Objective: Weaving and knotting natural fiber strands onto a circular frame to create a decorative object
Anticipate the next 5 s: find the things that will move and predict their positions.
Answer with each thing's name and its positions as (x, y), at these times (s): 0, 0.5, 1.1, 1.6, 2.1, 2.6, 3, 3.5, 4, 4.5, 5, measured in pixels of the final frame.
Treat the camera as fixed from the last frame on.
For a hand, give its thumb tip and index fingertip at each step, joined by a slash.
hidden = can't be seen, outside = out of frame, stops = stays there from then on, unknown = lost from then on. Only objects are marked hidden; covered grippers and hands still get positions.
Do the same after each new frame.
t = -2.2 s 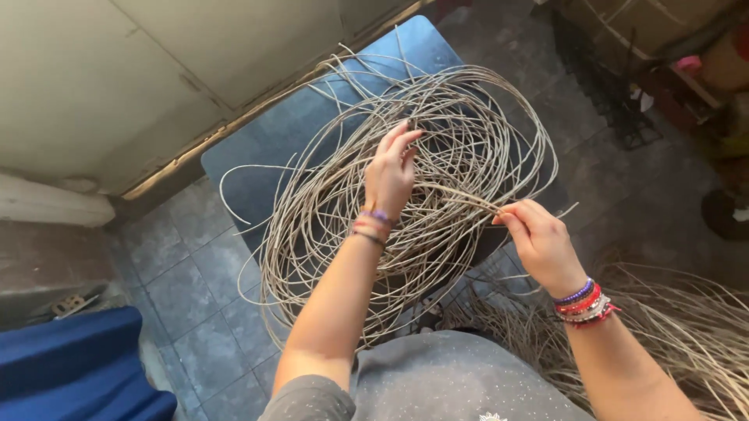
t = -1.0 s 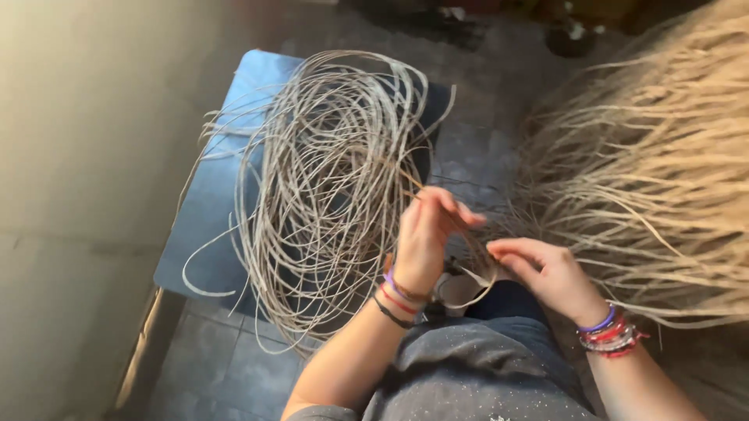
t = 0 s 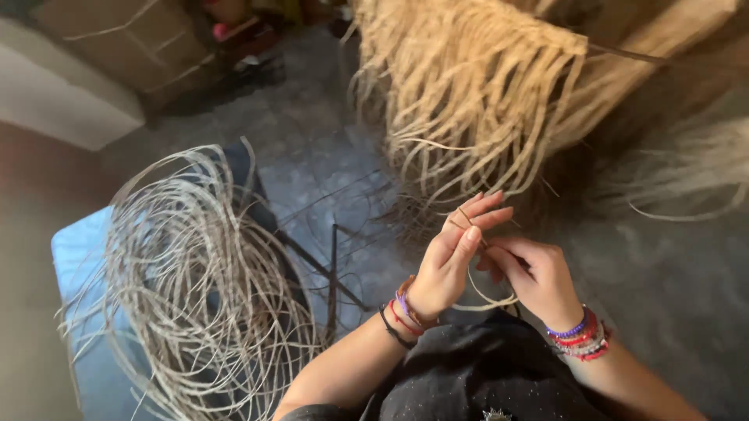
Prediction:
tan fiber strand: (482, 251) (648, 237) (700, 209) (681, 221) (650, 245) (594, 204) (571, 183) (579, 174) (591, 163) (657, 102) (615, 86)
left hand: (477, 228)/(509, 208) (686, 272)/(631, 268) (597, 210)/(598, 190) (563, 230)/(553, 229) (566, 256)/(574, 257) (529, 217)/(531, 215) (564, 195)/(562, 182) (592, 186)/(567, 179) (568, 144)/(558, 157) (615, 135)/(619, 129) (610, 125)/(617, 83)
right hand: (485, 249)/(478, 245) (655, 246)/(643, 257) outside outside (739, 240)/(740, 259) (660, 206)/(660, 220) (586, 189)/(568, 184) (596, 189)/(589, 195) (634, 187)/(631, 195) (711, 107)/(693, 97) (656, 80)/(660, 65)

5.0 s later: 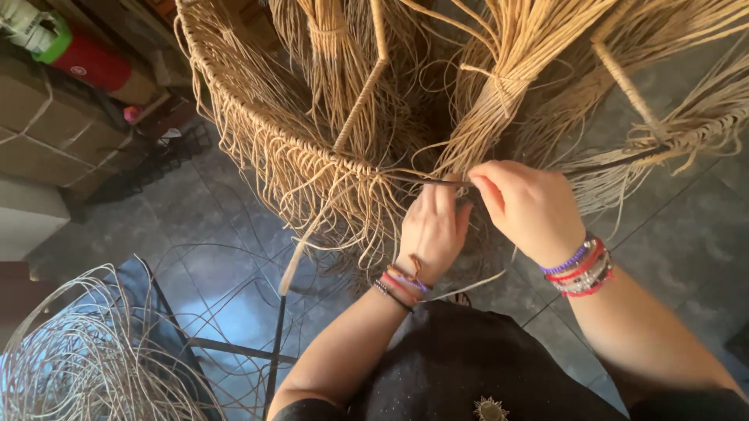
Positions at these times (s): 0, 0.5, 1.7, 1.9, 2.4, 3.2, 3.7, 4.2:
tan fiber strand: (451, 184) (482, 214) (475, 218) (472, 223) (475, 223) (472, 223) stops
left hand: (466, 210)/(456, 177) (491, 235)/(486, 232) (459, 249)/(465, 250) (456, 257)/(478, 243) (497, 271)/(495, 270) (476, 259)/(467, 276) (479, 249)/(471, 275) (488, 257)/(470, 257)
right hand: (477, 183)/(476, 170) (490, 255)/(486, 234) (487, 235)/(489, 225) (491, 232)/(484, 226) (496, 223)/(486, 216) (486, 224)/(490, 222) (484, 224)/(489, 224) (482, 225)/(486, 227)

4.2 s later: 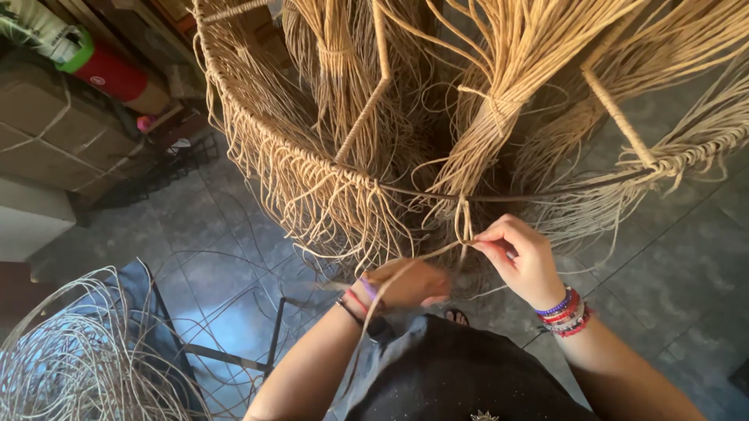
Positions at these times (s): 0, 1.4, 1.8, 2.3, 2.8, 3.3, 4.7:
tan fiber strand: (463, 239) (448, 209) (444, 212) (433, 210) (389, 204) (400, 197) hidden
left hand: (480, 273)/(464, 273) (392, 116)/(400, 157) (393, 134)/(414, 169) (395, 228)/(403, 267) (351, 212)/(371, 248) (375, 257)/(404, 239) outside/(135, 414)
right hand: (476, 242)/(480, 244) (465, 253)/(450, 250) (461, 259)/(448, 256) (461, 215)/(463, 197) (460, 207)/(466, 195) (467, 202)/(464, 188) (187, 375)/(155, 388)

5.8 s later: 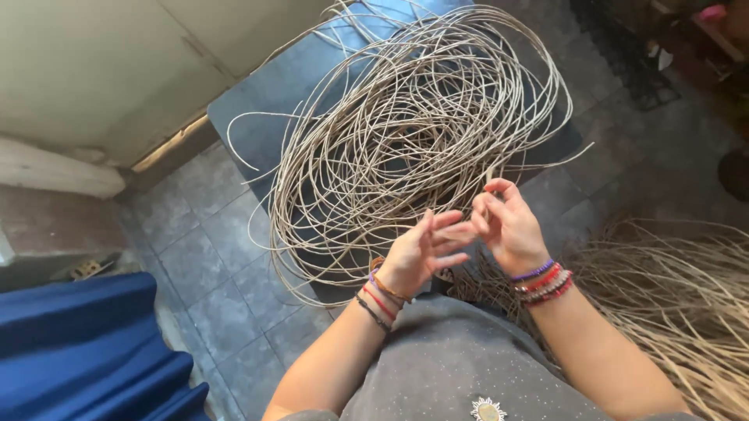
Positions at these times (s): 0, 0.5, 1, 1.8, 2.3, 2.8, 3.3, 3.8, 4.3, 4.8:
tan fiber strand: (486, 193) (490, 248) (489, 310) (480, 372) outside outside outside outside outside outside
left hand: (429, 209)/(461, 212) (466, 225)/(463, 246) (462, 265)/(491, 258) outside outside outside outside outside outside outside
right hand: (485, 196)/(488, 189) (528, 283)/(507, 284) (512, 339)/(497, 336) (559, 418)/(549, 406) outside outside outside outside outside outside

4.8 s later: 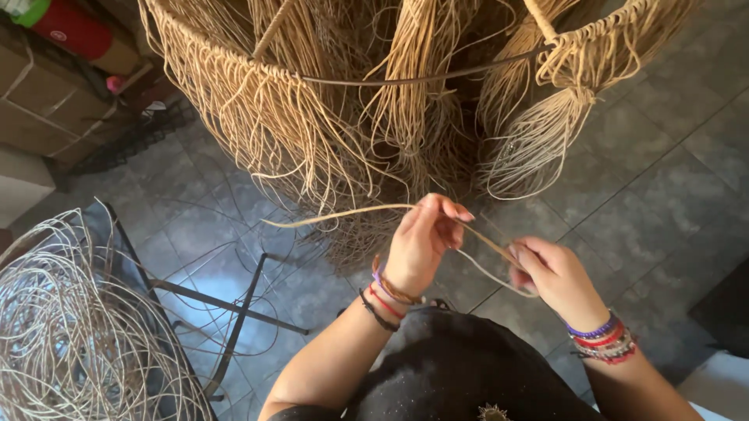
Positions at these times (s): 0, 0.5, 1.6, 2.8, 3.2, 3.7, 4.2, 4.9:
tan fiber strand: (474, 232) (479, 250) (483, 263) (465, 221) (460, 239) (413, 209) (401, 177) (418, 164)
left hand: (438, 200)/(459, 214) (442, 206)/(461, 219) (474, 242)/(503, 257) (384, 231)/(380, 230) (440, 249)/(436, 246) (404, 224)/(397, 222) (404, 212)/(393, 181) (392, 161)/(398, 158)
right hand: (511, 250)/(501, 258) (509, 243)/(498, 254) (493, 270)/(488, 270) (559, 227)/(552, 241) (487, 236)/(479, 239) (430, 210)/(433, 218) (405, 204)/(414, 210) (443, 174)/(445, 180)

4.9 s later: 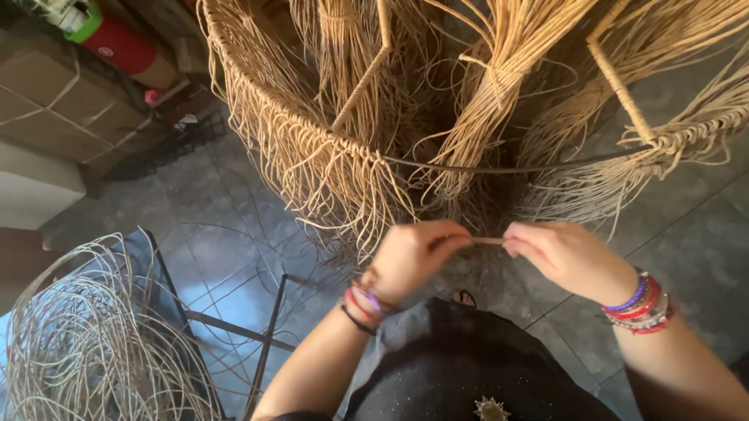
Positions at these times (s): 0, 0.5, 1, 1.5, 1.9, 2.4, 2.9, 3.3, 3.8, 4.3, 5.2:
tan fiber strand: (488, 241) (467, 218) (481, 173) (473, 174) (502, 201) (515, 186) (498, 192) (489, 202) (495, 204) (490, 203) (481, 204)
left hand: (467, 242)/(472, 238) (408, 215)/(410, 213) (431, 223)/(426, 208) (474, 186)/(463, 181) (516, 252)/(505, 246) (512, 180)/(508, 177) (500, 223)/(499, 220) (488, 227)/(500, 217) (503, 239)/(501, 258) (488, 269)/(478, 279) (482, 251)/(466, 263)
right hand: (511, 249)/(510, 253) (534, 227)/(537, 237) (545, 171)/(534, 168) (493, 179)/(494, 155) (505, 235)/(493, 217) (523, 196)/(518, 195) (506, 209)/(507, 203) (506, 203)/(497, 195) (510, 204)/(514, 201) (506, 206)/(502, 205) (500, 210)/(491, 205)

